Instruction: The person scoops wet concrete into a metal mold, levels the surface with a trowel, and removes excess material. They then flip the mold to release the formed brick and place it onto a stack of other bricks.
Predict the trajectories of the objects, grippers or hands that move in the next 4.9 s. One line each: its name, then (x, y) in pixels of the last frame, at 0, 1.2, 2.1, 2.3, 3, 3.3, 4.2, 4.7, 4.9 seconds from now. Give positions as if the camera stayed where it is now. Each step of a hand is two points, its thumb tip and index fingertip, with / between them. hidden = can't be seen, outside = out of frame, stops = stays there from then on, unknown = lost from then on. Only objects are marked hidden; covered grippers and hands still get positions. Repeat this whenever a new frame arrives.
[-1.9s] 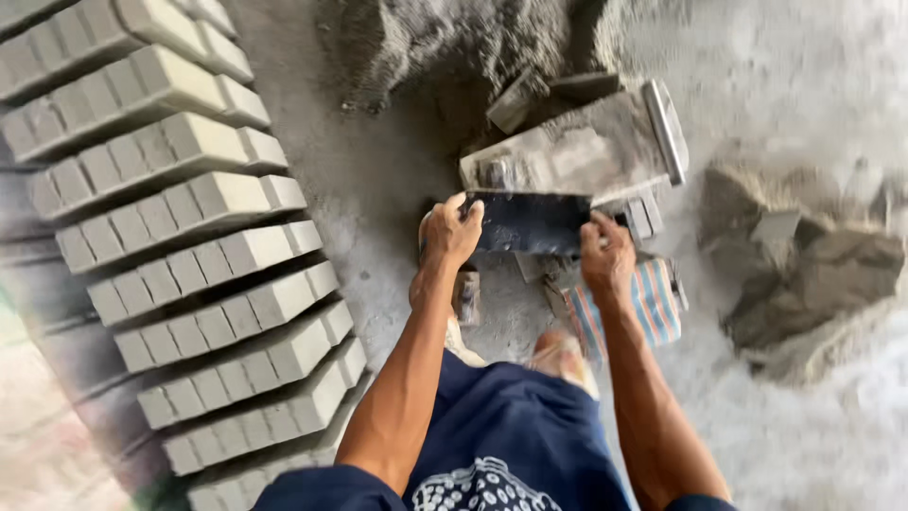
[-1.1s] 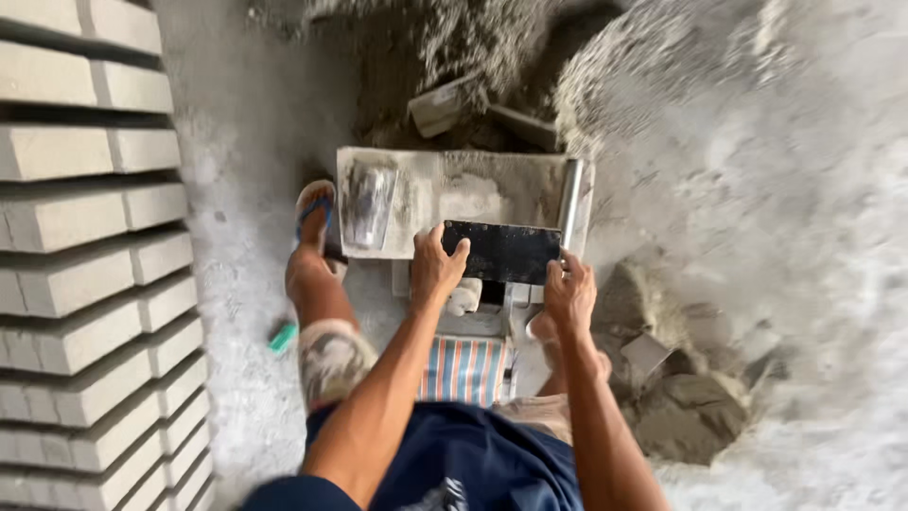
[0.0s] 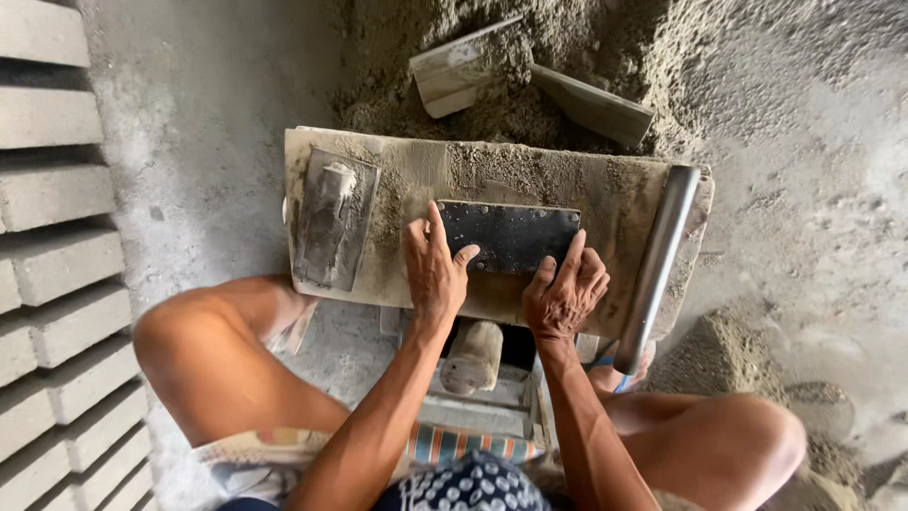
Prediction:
metal brick mold with handles: (485, 363) (487, 350) (503, 273) (517, 247) (513, 236) stops
flat metal scoop plate: (461, 68) (461, 68) (461, 68) (461, 68) (483, 76) outside (460, 33) (468, 9) (473, 68)
flat metal scoop plate: (593, 106) (593, 106) (593, 106) (593, 106) (563, 67) outside (576, 32) (671, 16) (681, 78)
left hand: (478, 251)/(432, 210) (408, 321)/(405, 319) (357, 252)/(359, 239) (377, 211)/(383, 213) (467, 78)/(464, 72) outside (458, 67)/(456, 70) (452, 74)/(452, 55) (460, 139)/(457, 123)
right hand: (555, 264)/(585, 234) (574, 364)/(586, 339) (655, 279)/(628, 283) (666, 248)/(639, 254) (597, 77)/(593, 65) outside (571, 65)/(567, 79) (642, 97)/(622, 99) (654, 147)/(630, 149)

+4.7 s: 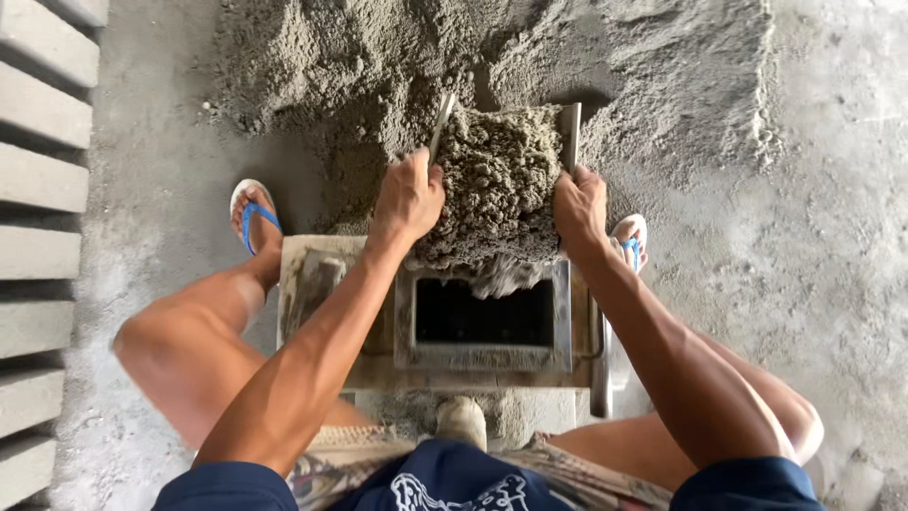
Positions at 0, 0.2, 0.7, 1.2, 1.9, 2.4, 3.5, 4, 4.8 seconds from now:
flat metal scoop plate: (440, 135) (449, 166) (468, 199) (494, 289) (440, 266) (496, 289) (467, 265) (504, 285) (443, 184)
flat metal scoop plate: (572, 139) (587, 167) (540, 225) (502, 333) (528, 278) (493, 330) (526, 264) (486, 324) (492, 198)
left hand: (432, 175)/(429, 165) (442, 217)/(438, 207) (450, 236)/(445, 236) (458, 297)/(480, 295) (446, 351)/(427, 315) (452, 309)/(484, 290) (450, 339)/(450, 303) (459, 297)/(497, 283) (425, 171)/(405, 182)
right hand: (565, 189)/(552, 192) (581, 215)/(565, 219) (570, 281)/(567, 287) (561, 341)/(542, 332) (574, 355)/(533, 313) (545, 333)/(543, 341) (551, 330)/(543, 307) (541, 324)/(545, 337) (508, 164)/(516, 195)

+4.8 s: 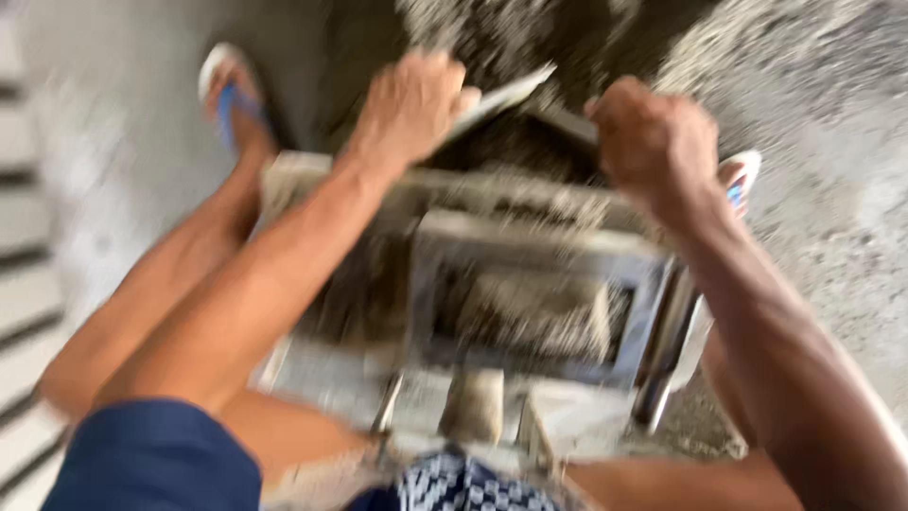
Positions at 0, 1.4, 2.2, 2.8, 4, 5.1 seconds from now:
flat metal scoop plate: (565, 131) (596, 143) stops
wooden press block with handle: hidden outside (203, 372) (445, 500) (587, 482) (525, 380)
steel pipe: (667, 348) (667, 348) (667, 348) (667, 348) outside (580, 502)
left hand: (474, 90)/(442, 103) (85, 381)/(100, 352) (227, 374)/(202, 358) (518, 460)/(495, 371) (598, 436)/(574, 307) (483, 366)/(494, 272)
right hand: (614, 103)/(613, 158) (122, 442)/(145, 437) (33, 414)/(111, 398) (747, 360)/(749, 324) outside (583, 417)/(559, 426)

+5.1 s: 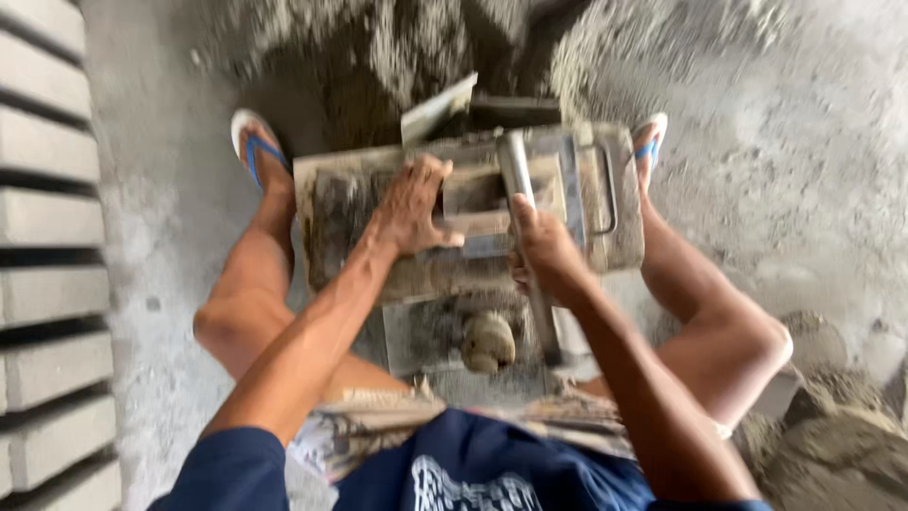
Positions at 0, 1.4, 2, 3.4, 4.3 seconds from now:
wooden press block with handle: (480, 200) (499, 199) (503, 195) (303, 344) (303, 344)
steel pipe: (529, 241) (570, 226) (586, 187) (585, 201) (585, 201)
left hand: (464, 246)/(450, 171) (479, 241)/(452, 158) (521, 229)/(504, 179) (203, 255)/(189, 237) (619, 192)/(633, 158)
right hand: (521, 205)/(518, 241) (580, 218)/(560, 243) (620, 232)/(633, 213) (221, 285)/(207, 265) (753, 173)/(780, 142)

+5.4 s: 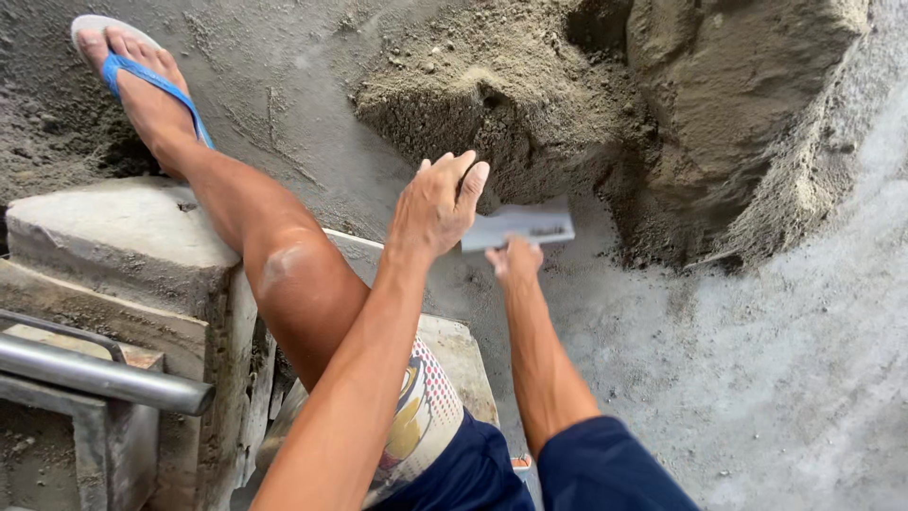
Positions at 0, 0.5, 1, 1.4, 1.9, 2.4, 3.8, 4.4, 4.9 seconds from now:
gray rectangular trowel: (518, 226) (556, 191) outside outside outside outside outside outside outside
left hand: (486, 172)/(474, 160) (471, 135)/(468, 113) outside outside outside outside outside outside outside
right hand: (507, 238)/(524, 246) (547, 215)/(560, 215) (122, 307)/(138, 283) outside/(43, 482) outside outside (20, 484)/outside outside (89, 333)/(131, 354)

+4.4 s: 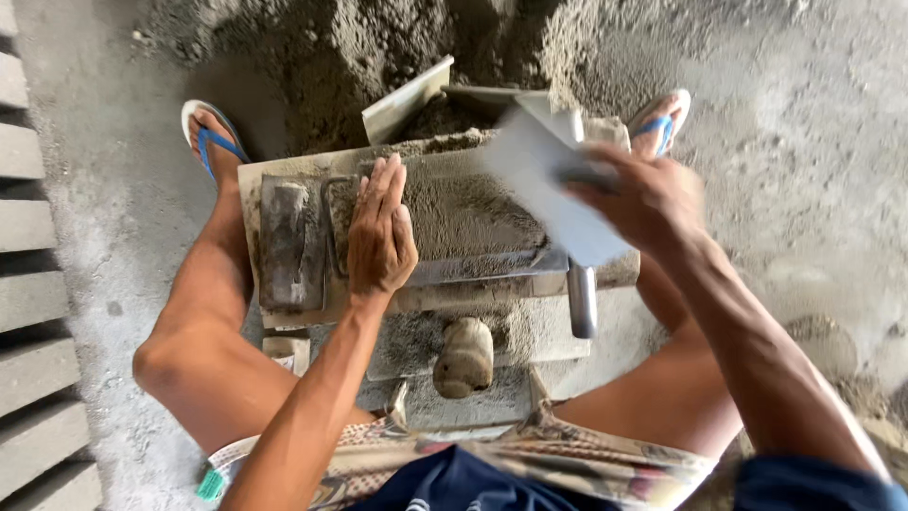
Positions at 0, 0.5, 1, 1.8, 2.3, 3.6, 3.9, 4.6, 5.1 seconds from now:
gray rectangular trowel: (556, 185) outside (603, 473) (801, 480) (701, 312) (445, 257) (520, 242) (523, 153) (573, 233)
left hand: (402, 219)/(408, 177) (764, 373)/(804, 332) outside/(831, 495) outside (501, 246)/(515, 208) (370, 232)/(374, 188) (406, 231)/(403, 186) (402, 235)/(402, 188) (350, 255)/(355, 201)
right hand: (563, 199)/(586, 170) outside (590, 477)/(592, 490) (779, 482)/(778, 493) (666, 341)/(700, 334) (449, 275)/(488, 212) (525, 254)/(578, 186) (540, 169)/(555, 143) (551, 252)/(581, 241)

